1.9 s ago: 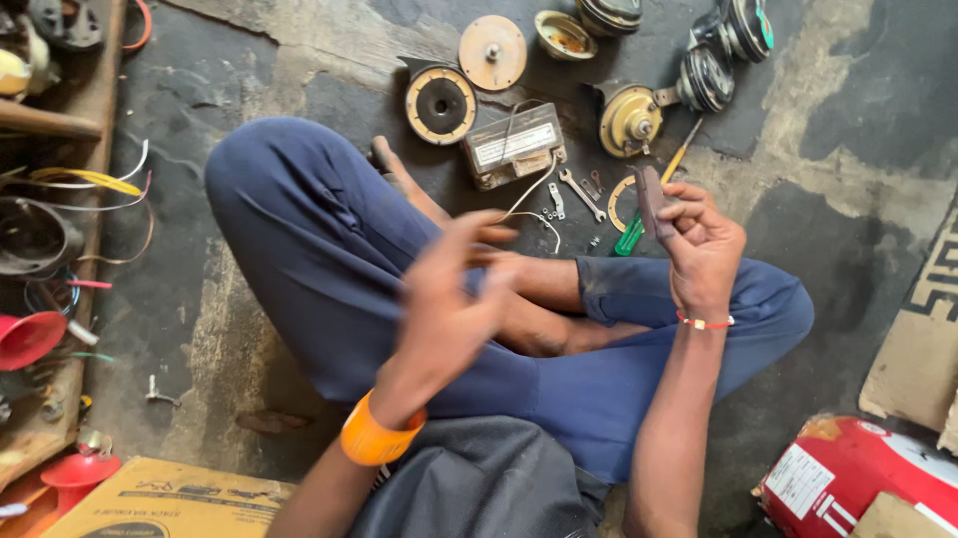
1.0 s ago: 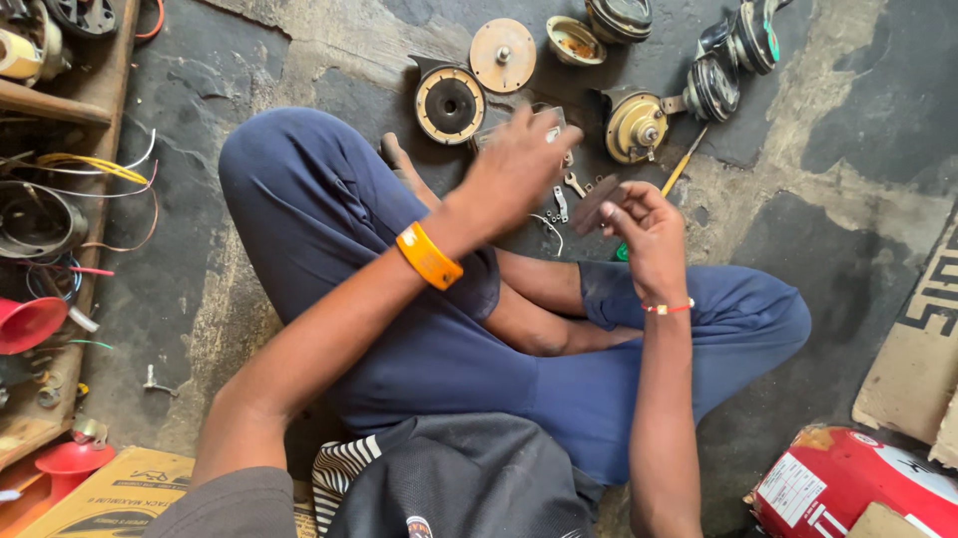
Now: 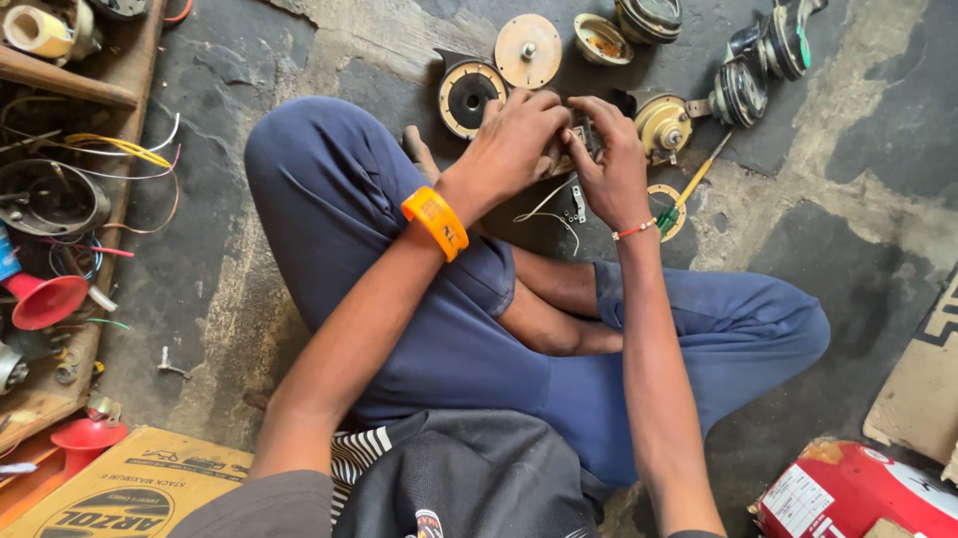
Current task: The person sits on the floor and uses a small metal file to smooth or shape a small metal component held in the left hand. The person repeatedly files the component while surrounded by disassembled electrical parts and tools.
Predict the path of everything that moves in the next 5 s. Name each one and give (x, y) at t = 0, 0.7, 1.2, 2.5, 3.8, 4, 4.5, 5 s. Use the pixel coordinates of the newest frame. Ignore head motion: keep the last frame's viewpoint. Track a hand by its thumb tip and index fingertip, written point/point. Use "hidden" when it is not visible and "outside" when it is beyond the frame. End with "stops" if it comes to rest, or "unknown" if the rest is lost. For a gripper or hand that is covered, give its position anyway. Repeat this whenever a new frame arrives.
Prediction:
small metal contact piece: (614, 190) (614, 190) (614, 190) (615, 162) (591, 161) (598, 150) (592, 155) (595, 145)
left hand: (549, 154)/(562, 128) (551, 172)/(574, 126) (559, 157)/(578, 125) (558, 170)/(586, 121) (588, 173)/(605, 123) (588, 172)/(605, 121) (583, 178)/(605, 125) (580, 177)/(610, 125)
right hand: (565, 135)/(575, 101) (624, 195)/(632, 179) (623, 205)/(635, 188) (624, 166)/(623, 165) (594, 156)/(600, 161) (601, 149)/(605, 156) (589, 156)/(596, 160) (599, 145)/(602, 154)

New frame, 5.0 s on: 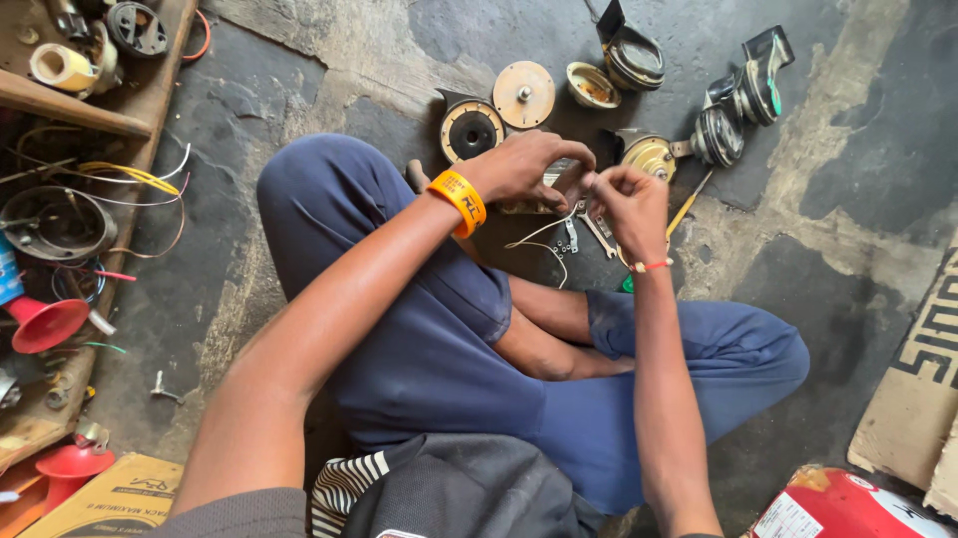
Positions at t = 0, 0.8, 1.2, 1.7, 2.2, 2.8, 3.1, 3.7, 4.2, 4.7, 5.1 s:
small metal contact piece: (585, 179) (576, 193) (580, 181) (579, 185) (576, 197) (590, 176) (591, 178) (588, 178) (591, 178) (585, 187) (585, 179)
right hand: (589, 180)/(592, 188) (578, 190)/(582, 198) (586, 179)/(588, 188) (585, 182)/(585, 192) (576, 196)/(582, 200) (596, 175)/(593, 174) (600, 179)/(596, 174) (593, 178)/(597, 181) (596, 175)/(599, 180) (589, 185)/(588, 189) (590, 176)/(596, 181)

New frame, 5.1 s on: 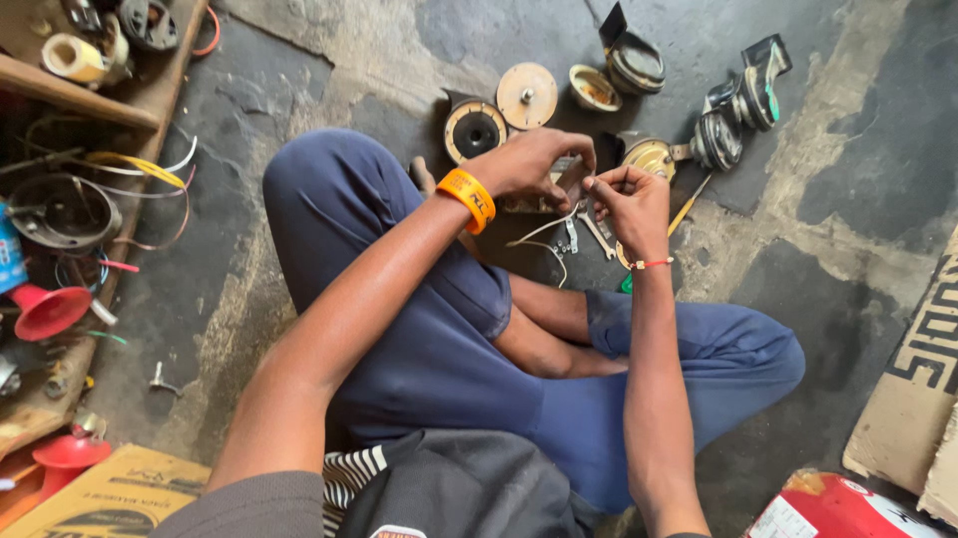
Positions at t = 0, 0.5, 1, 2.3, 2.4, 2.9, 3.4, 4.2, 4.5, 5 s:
small metal contact piece: (585, 182) (586, 181) (582, 190) (632, 172) (628, 178) (593, 174) (591, 176) (588, 187) (588, 178) (586, 175)
right hand: (591, 179)/(596, 184) (588, 177)/(594, 184) (580, 189)/(586, 192) (645, 180)/(635, 171) (638, 184)/(634, 170) (598, 176)/(598, 172) (593, 171)/(598, 173) (584, 184)/(590, 185) (591, 175)/(596, 177) (594, 169)/(599, 174)

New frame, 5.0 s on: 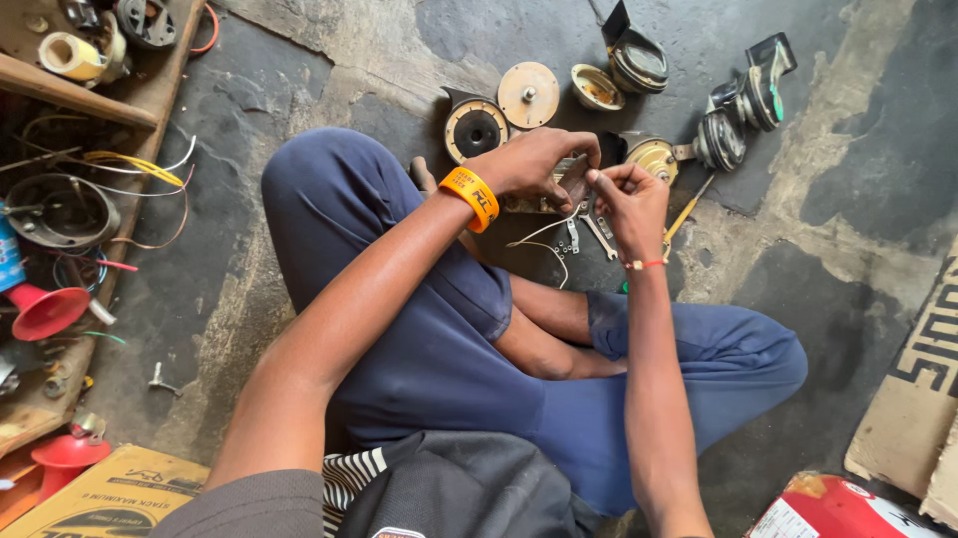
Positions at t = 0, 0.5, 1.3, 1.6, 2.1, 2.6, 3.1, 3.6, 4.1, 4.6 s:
small metal contact piece: (588, 175) (584, 183) (583, 183) (580, 186) (576, 191) (573, 196) (616, 197) (610, 185) (599, 183) (619, 183)
left hand: (573, 210)/(597, 161) (567, 208)/(590, 160) (572, 206)/(596, 159) (571, 212)/(595, 163) (553, 212)/(589, 162) stops
right hand: (596, 168)/(602, 174) (585, 179)/(592, 185) (676, 238)/(716, 209) (754, 372)/(798, 359) (789, 363)/(803, 356) (571, 201)/(584, 191) (625, 205)/(614, 206) (615, 185)/(610, 186) (600, 182)/(600, 179) (621, 178)/(624, 179)

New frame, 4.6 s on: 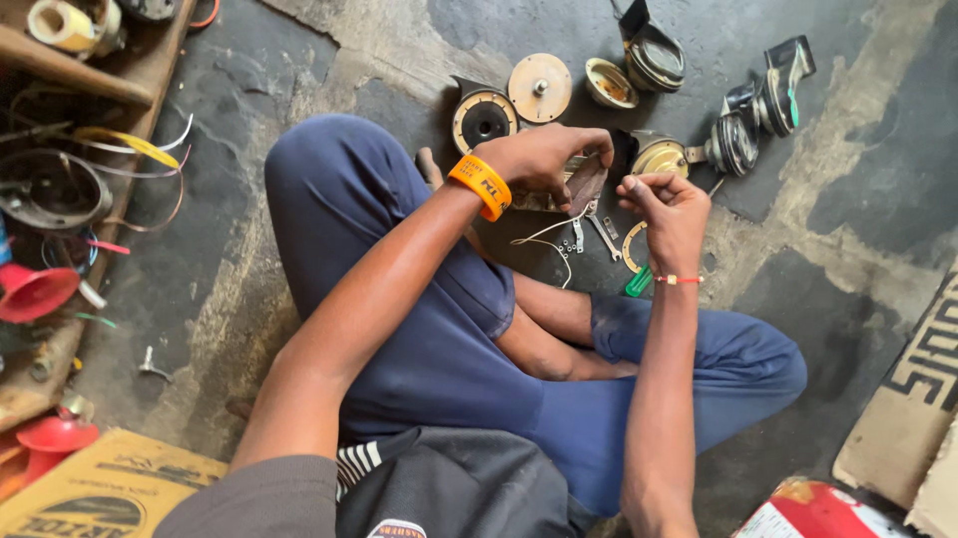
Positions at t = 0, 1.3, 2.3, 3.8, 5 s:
small metal contact piece: (624, 181) (584, 190) (592, 181) (591, 181) (586, 177)
right hand: (627, 177)/(631, 177) (589, 188)/(601, 188) (596, 179)/(597, 182) stops

